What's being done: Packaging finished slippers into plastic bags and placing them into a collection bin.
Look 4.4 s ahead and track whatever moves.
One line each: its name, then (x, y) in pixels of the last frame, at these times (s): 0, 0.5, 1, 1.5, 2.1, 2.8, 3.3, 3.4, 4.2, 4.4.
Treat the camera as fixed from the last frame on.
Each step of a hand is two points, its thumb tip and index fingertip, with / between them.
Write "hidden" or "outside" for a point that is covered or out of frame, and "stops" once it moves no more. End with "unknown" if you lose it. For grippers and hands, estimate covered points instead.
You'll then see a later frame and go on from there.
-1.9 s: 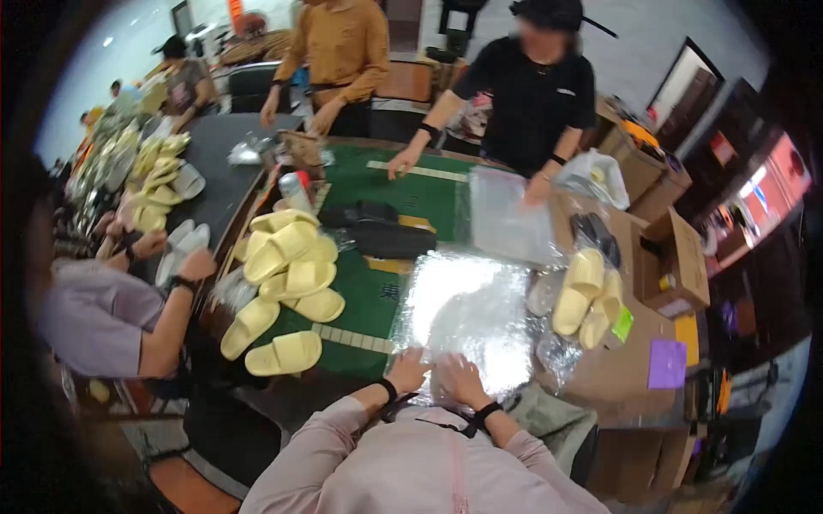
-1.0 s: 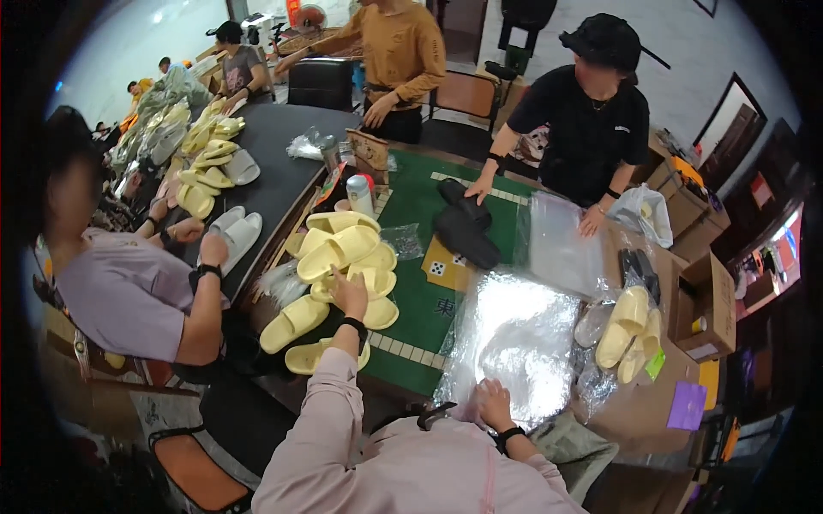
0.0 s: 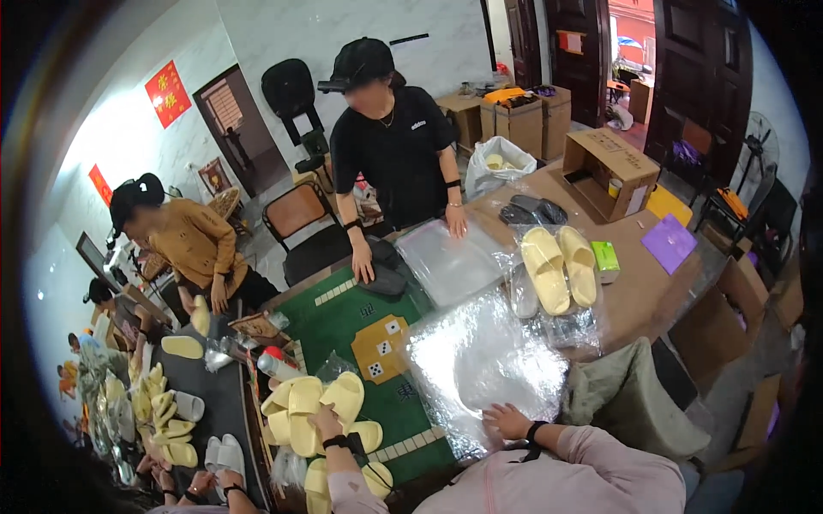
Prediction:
pair of yellow slippers: (321, 407) (420, 379) (479, 383) (481, 379) (484, 382) (473, 378) (479, 379) (478, 373) (507, 377) (504, 377)
left hand: (329, 404)/(324, 406) (419, 389)/(412, 375) (461, 388)/(468, 391) (464, 419)/(456, 414) (479, 426)/(476, 421) (499, 439)/(498, 423) (501, 431)/(499, 417) (505, 434)/(501, 415) (500, 426)/(497, 410) (498, 426)/(492, 410)
right hand: (496, 434)/(486, 422) (492, 438)/(481, 421) (497, 438)/(480, 422) (499, 397)/(496, 387) (493, 415)/(486, 397) (470, 396)/(470, 376) (473, 392)/(476, 378) (480, 381)/(478, 373) (521, 378)/(518, 369) (520, 378)/(513, 369)

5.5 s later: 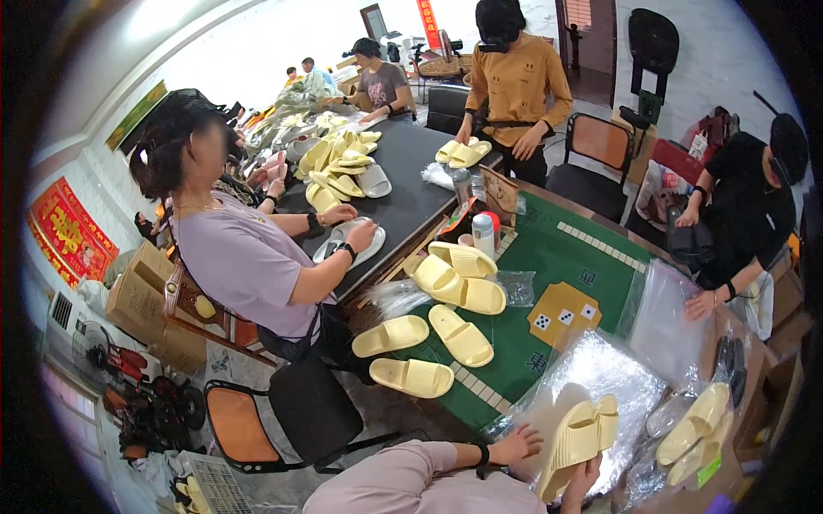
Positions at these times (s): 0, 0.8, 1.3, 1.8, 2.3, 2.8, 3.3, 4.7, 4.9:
pair of yellow slippers: (577, 443) (571, 449) (571, 451) (558, 452) (549, 470) (576, 474) (598, 446) (591, 430) (619, 419)
clear plastic bag: (589, 405) (589, 405) (589, 405) (589, 405) (589, 405) (587, 410) (588, 423) (578, 428) (595, 422)
left hand: (532, 453)/(538, 446) (524, 456)/(540, 445) (529, 443)/(543, 433) (551, 425)/(558, 417) (559, 411)/(566, 403) (568, 434)/(579, 426) (568, 465)/(581, 462) (560, 436)/(565, 441) (546, 430)/(552, 413)
right hand: (584, 457)/(587, 446) (576, 463)/(583, 450) (576, 465)/(581, 453) (565, 473)/(565, 462) (558, 486)/(559, 473) (571, 483)/(572, 481) (582, 457)/(588, 454) (587, 475)/(579, 480) (613, 465)/(609, 463)

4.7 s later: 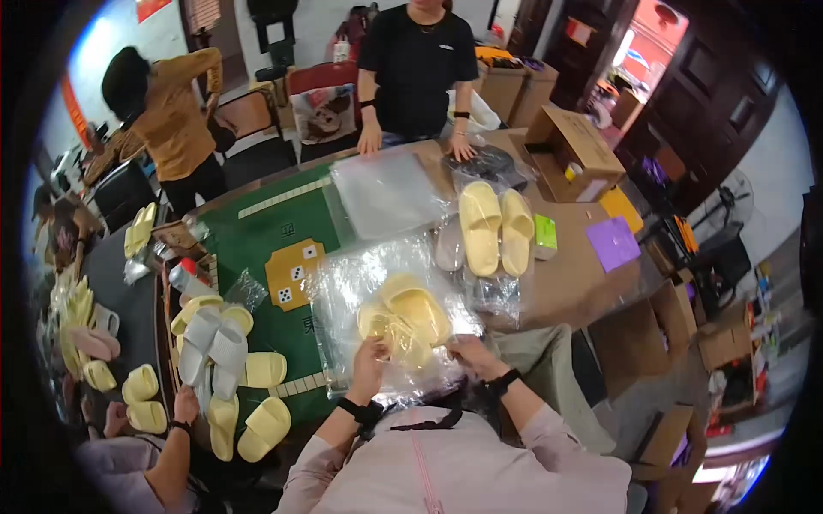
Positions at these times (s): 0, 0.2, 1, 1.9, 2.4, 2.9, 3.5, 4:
pair of yellow slippers: (404, 321) (411, 292) (496, 217) (467, 203) (509, 274) (574, 434) (563, 485) (558, 468)
clear plastic bag: (401, 328) (405, 311) (501, 229) (474, 221) (519, 312) (567, 452) (557, 501) (551, 486)
bagged pair of yellow slippers: (496, 230) (496, 230) hidden (472, 209) (516, 284) (536, 465) (550, 495) (542, 489)
left hand: (387, 350)/(396, 348) (381, 356)/(370, 341) (403, 371)/(400, 351) (407, 380)/(404, 362) (408, 388)/(411, 365) (426, 415)/(431, 395) (475, 413)/(493, 405) (439, 435)/(443, 431)
right hand: (448, 345)/(449, 354) (450, 321)/(447, 323) (528, 266)/(522, 269) (508, 235)/(503, 231) (595, 318)/(586, 309) (605, 486)/(606, 479) outside (578, 505)/(577, 504)

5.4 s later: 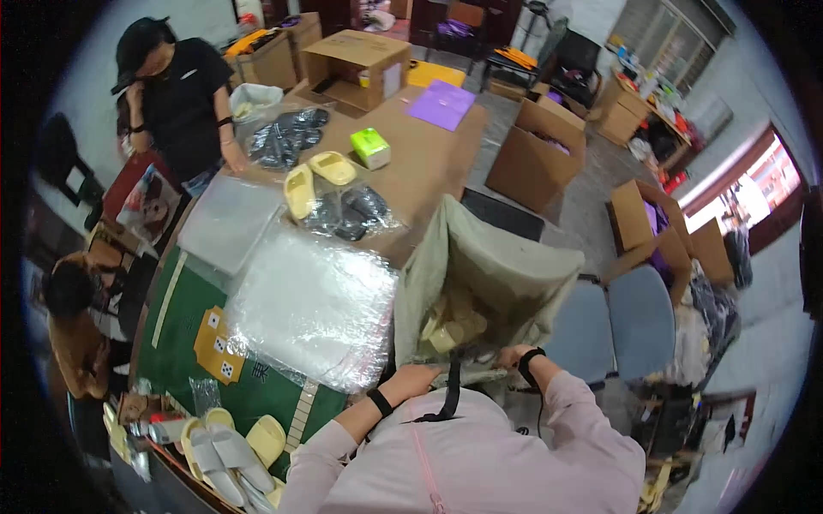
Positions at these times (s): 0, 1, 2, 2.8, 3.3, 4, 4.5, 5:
bagged yellow and dark slippers: (334, 197) (331, 204) (346, 155) (497, 323) (442, 321) (452, 321) hidden hidden
left hand: (427, 385)/(439, 370) (405, 370)/(401, 371) (412, 370)/(417, 359) (436, 383)/(454, 372) (426, 379)/(446, 366) (414, 351)/(412, 327) (359, 356)/(344, 342) (307, 408)/(283, 421)
right hand: (497, 364)/(503, 365) (370, 201)/(376, 203) (413, 149)/(417, 150) (555, 289)/(550, 290) (457, 339)/(456, 333) (495, 358)/(503, 355) (353, 305)/(341, 299) (355, 335)/(333, 336)

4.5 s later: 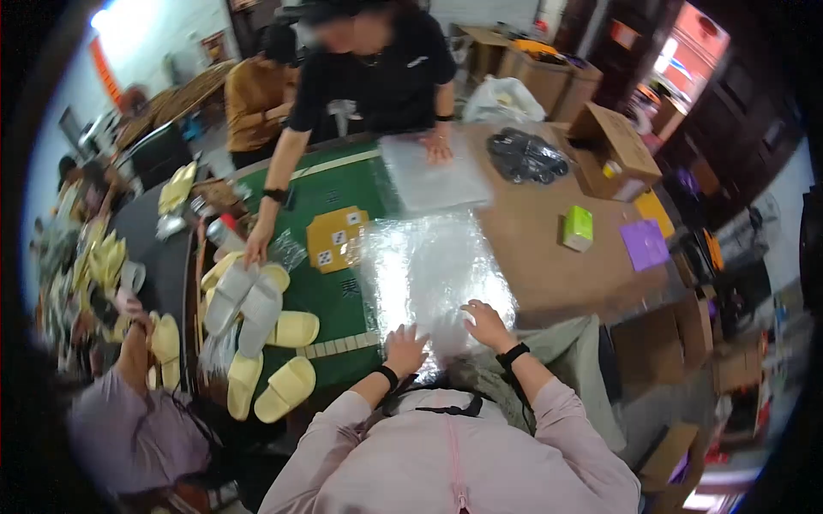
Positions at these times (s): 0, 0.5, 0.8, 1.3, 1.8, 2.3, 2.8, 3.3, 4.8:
pair of yellow slippers: (265, 387) (265, 387) (265, 389) (338, 308) (332, 197) (339, 198) stops
pair of yellow slippers: (285, 311) (285, 311) (285, 311) (285, 311) (285, 311) (280, 310) (321, 307) (338, 292) (332, 289)
pair of yellow slippers: (221, 274) (221, 274) (221, 274) (221, 274) (221, 274) (221, 274) (221, 274) (221, 274) (225, 291)
left hand: (426, 354)/(427, 335) (352, 346)/(324, 335) (288, 378)/(257, 387) (327, 294)/(314, 283) (341, 226)/(330, 210) (297, 319)/(286, 322) (347, 303)/(345, 296) (360, 275)/(359, 272) (240, 308)/(240, 312)
right hand: (467, 321)/(463, 308) (439, 339)/(424, 323) (439, 340)/(424, 324) (440, 342)/(426, 324) stops

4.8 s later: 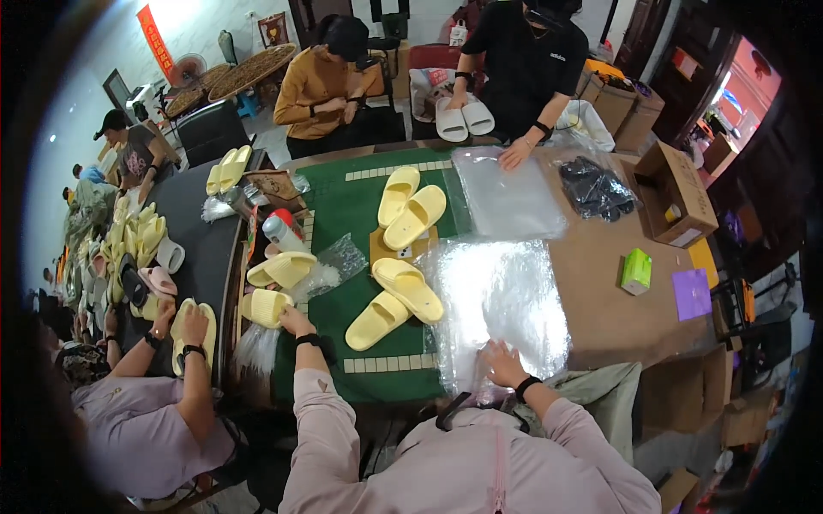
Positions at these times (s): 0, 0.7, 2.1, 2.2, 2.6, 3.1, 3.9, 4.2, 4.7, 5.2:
pair of yellow slippers: (274, 289) (271, 293) (419, 306) (419, 304) (426, 310) (500, 326) (497, 358) (491, 358) (491, 363) (501, 350)
left hand: (286, 305)/(285, 308) (278, 315)/(280, 316) (368, 318)/(360, 314) (369, 319)/(367, 318) (425, 345)/(421, 338) (439, 342)/(440, 316) (442, 366)/(447, 356) (429, 365)/(430, 355) (439, 369)/(442, 368) (460, 355)/(459, 350)

